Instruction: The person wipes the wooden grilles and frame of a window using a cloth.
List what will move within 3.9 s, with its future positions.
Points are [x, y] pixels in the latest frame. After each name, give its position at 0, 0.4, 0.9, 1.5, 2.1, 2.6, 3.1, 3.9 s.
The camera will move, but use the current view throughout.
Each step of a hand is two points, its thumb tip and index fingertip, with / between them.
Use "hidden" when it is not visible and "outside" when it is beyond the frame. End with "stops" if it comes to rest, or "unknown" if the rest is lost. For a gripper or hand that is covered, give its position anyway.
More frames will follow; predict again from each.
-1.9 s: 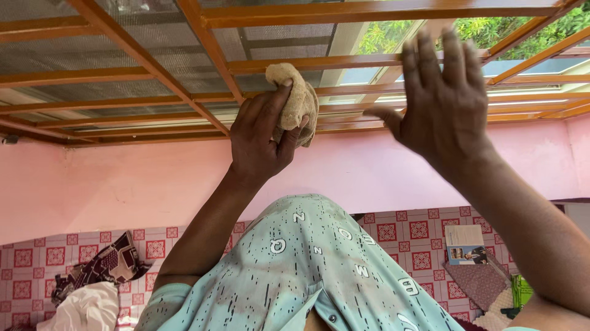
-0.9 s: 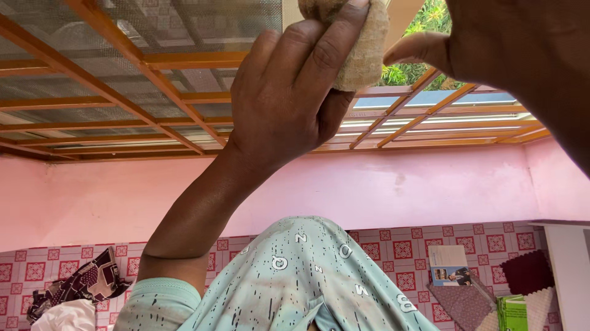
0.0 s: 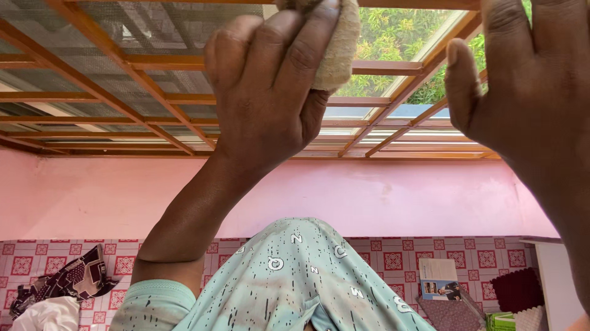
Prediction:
beige cleaning cloth: [334, 44] [475, 43] [533, 29] [571, 4] [541, 4] outside [436, 97] [473, 131]
sliding mesh window screen: [378, 41] [303, 33] [303, 33] [305, 24] outside outside outside [496, 7]
left hand: [346, 64]/[328, 3] [438, 70]/[462, 4] [561, 61]/outside [526, 59]/outside [521, 48]/outside [545, 141]/[560, 21] [419, 117]/[390, 87] [420, 130]/[422, 112]
right hand: [448, 73]/[477, 5] [480, 69]/outside [505, 64]/outside [530, 55]/outside [529, 45]/outside outside outside [517, 121]/outside

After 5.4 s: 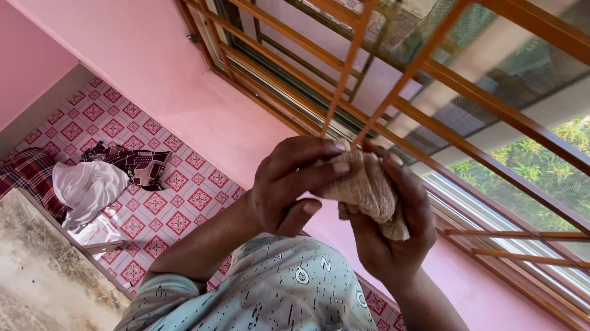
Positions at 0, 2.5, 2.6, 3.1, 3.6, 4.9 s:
beige cleaning cloth: [367, 188] outside outside outside outside outside
sliding glass window pane: [452, 92] outside outside outside hidden [451, 81]
left hand: [312, 207]/[340, 169] outside outside outside unknown
right hand: [350, 198]/[387, 160] outside outside outside outside outside

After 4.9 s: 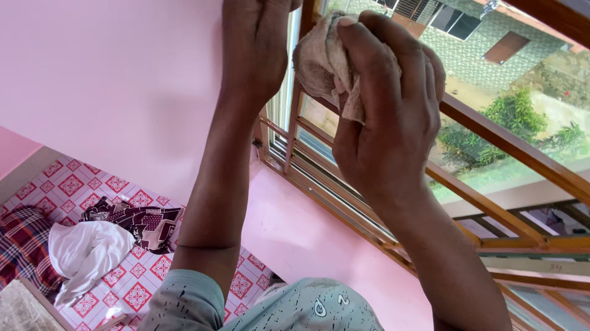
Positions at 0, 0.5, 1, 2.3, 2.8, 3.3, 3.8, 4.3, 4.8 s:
beige cleaning cloth: [327, 64] [404, 57] [435, 77] [437, 193] outside outside outside outside outside
left hand: outside/[286, 0] [386, 7]/outside outside unknown
right hand: [357, 75]/[351, 40] [418, 76]/[436, 35] [437, 108]/[478, 76] [439, 230]/[487, 226] outside outside outside outside unknown

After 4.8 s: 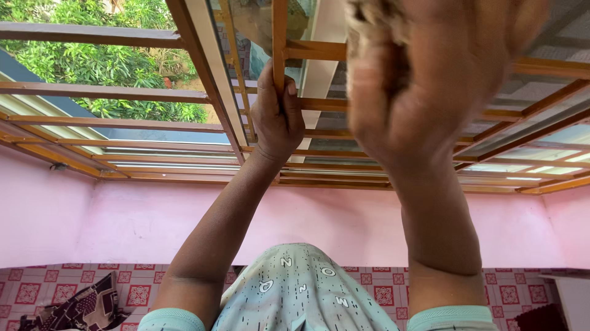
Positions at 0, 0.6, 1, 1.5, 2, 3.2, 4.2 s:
beige cleaning cloth: [371, 37] [452, 34] [500, 33] [555, 31] outside [589, 48] [523, 48]
left hand: [287, 84]/[274, 55] [283, 88]/[262, 56] [286, 87]/[266, 58] [295, 93]/[270, 62] [305, 78]/[281, 54] [326, 81]/[294, 60] [317, 87]/[288, 69]
right hand: [378, 32]/[366, 0] [361, 31]/[344, 10] [415, 14]/[413, 5] [552, 35]/outside outside outside [514, 62]/[533, 41]

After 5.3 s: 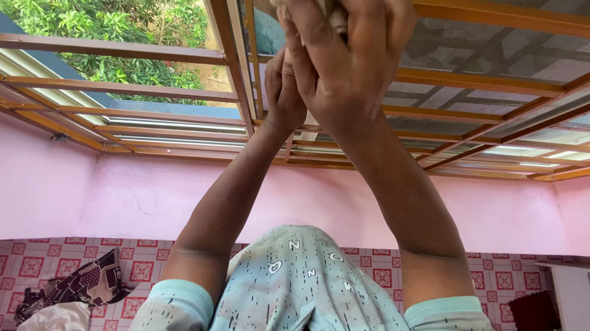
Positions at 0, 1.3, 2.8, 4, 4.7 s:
beige cleaning cloth: [327, 17] [295, 53] [464, 66] [479, 69] [443, 75]
left hand: [299, 60]/[305, 32] [260, 54]/[282, 39] [251, 285]/[249, 278] [355, 167]/[362, 147] [406, 99]/[416, 64]
right hand: [285, 37]/[284, 1] [295, 72]/[303, 53] [462, 70]/[471, 53] [471, 79]/[482, 65] [434, 94]/[441, 85]

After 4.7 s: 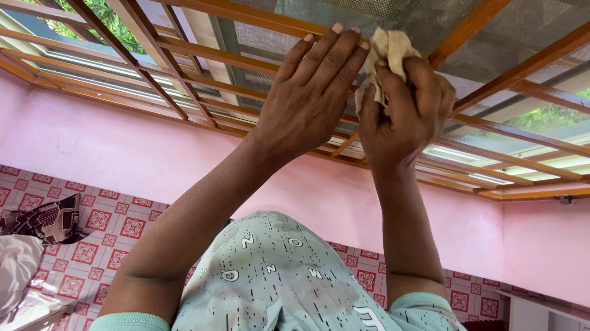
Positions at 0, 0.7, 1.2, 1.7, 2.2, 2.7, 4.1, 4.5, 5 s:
beige cleaning cloth: [387, 63] [394, 91] [386, 94] [391, 92] [371, 113] [356, 127] [355, 98] [291, 79] [218, 66]
left hand: [344, 83]/[358, 44] [332, 79]/[351, 39] [316, 84]/[348, 55] [340, 126]/[355, 94] [335, 125]/[347, 92] [328, 126]/[343, 96] [320, 158]/[328, 129] [269, 146]/[269, 123] [210, 121]/[199, 91]
right hand: [376, 83]/[383, 73] [392, 94]/[402, 85] [388, 97]/[396, 90] [380, 98]/[391, 86] [363, 109]/[373, 108] [355, 131]/[363, 125] [354, 104]/[362, 95] [288, 85]/[295, 72] [212, 71]/[215, 57]

